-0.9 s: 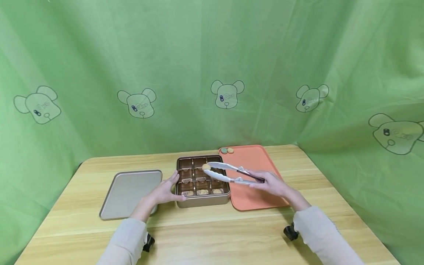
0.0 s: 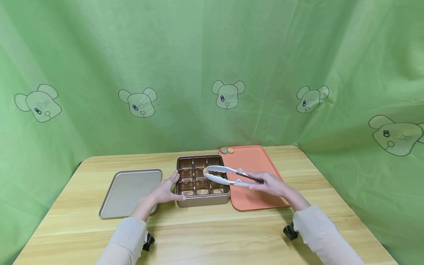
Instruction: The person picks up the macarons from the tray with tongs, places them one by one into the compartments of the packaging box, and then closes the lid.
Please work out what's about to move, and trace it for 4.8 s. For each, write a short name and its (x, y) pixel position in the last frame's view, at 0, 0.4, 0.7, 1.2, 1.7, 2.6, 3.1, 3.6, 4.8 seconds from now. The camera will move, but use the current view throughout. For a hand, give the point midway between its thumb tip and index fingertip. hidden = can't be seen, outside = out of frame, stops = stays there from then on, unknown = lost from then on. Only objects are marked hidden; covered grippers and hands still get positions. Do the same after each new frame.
white-tipped metal tongs: (237, 177) (237, 177) (237, 174) (249, 164) (253, 162) (248, 161) (248, 160) (250, 161) (241, 168)
yellow macaron: (206, 171) (201, 179) stops
yellow macaron: (231, 150) (231, 150) (231, 150) (231, 150) (231, 150) (230, 150) (231, 150) (233, 151) (210, 155)
right hand: (254, 178) (254, 178) (256, 176) (266, 167) (269, 166) (262, 162) (262, 162) (265, 164) (260, 171)

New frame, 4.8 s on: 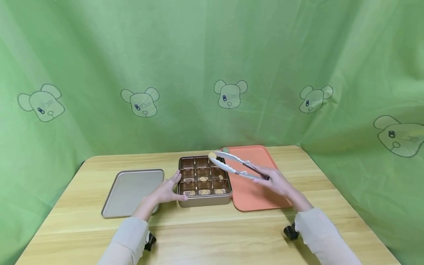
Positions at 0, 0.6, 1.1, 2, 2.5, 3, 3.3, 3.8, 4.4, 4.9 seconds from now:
white-tipped metal tongs: (243, 168) (232, 173) (224, 175) (227, 171) (242, 161) (247, 163) (250, 163) (248, 164) (243, 160) (243, 160)
yellow macaron: (212, 155) (199, 165) (193, 170) (190, 179) stops
right hand: (262, 171) (251, 175) (245, 176) (246, 173) (257, 164) unknown

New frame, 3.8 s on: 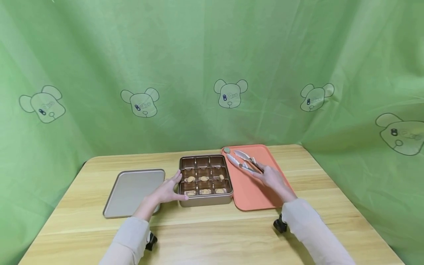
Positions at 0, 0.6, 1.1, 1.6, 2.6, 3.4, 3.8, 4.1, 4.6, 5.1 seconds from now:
white-tipped metal tongs: (249, 163) (244, 159) (244, 160) (244, 162) (246, 167) (252, 163) (262, 156) (273, 156) (286, 159) (297, 165)
green macaron: (227, 149) (227, 149) (227, 149) (224, 152) (218, 157) (215, 166) stops

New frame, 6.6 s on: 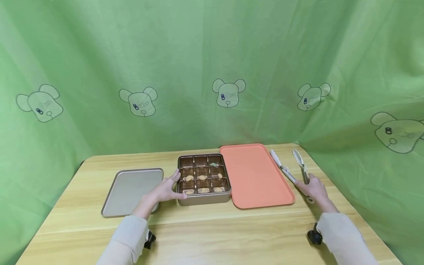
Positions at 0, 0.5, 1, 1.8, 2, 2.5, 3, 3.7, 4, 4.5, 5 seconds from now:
right hand: (309, 179) (301, 168) (282, 167) (259, 170) (254, 169) (236, 170) (209, 177) (183, 188) (172, 193) (166, 197) (167, 200)

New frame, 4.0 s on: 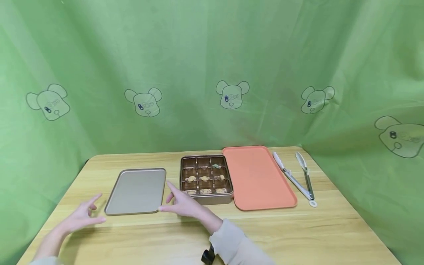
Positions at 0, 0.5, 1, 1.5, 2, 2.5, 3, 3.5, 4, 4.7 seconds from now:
square metal box lid: (136, 191) (136, 191) (136, 191) (136, 191) (136, 191) (135, 185) (139, 173) (159, 161) (176, 156) (190, 154)
left hand: (116, 205) (122, 203) (123, 203) (127, 204) (127, 203) (125, 195) (126, 185) (144, 178) (165, 175) (175, 170)
right hand: (174, 192) (169, 197) (170, 199) (169, 199) (170, 196) (171, 193) (176, 182) (196, 172) (214, 169) (229, 165)

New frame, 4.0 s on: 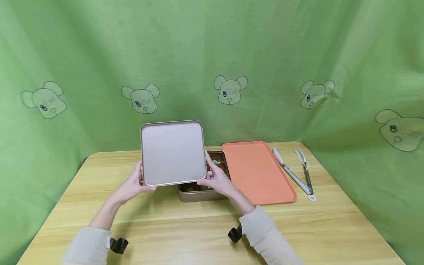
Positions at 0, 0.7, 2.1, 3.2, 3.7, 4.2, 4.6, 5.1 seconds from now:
square metal box lid: (174, 153) (188, 151) (198, 153) (200, 165) (202, 167) stops
left hand: (163, 172) (173, 167) (179, 158) (182, 165) (184, 170) (187, 176) stops
right hand: (212, 165) (228, 162) (236, 159) (241, 162) (244, 169) (242, 171) stops

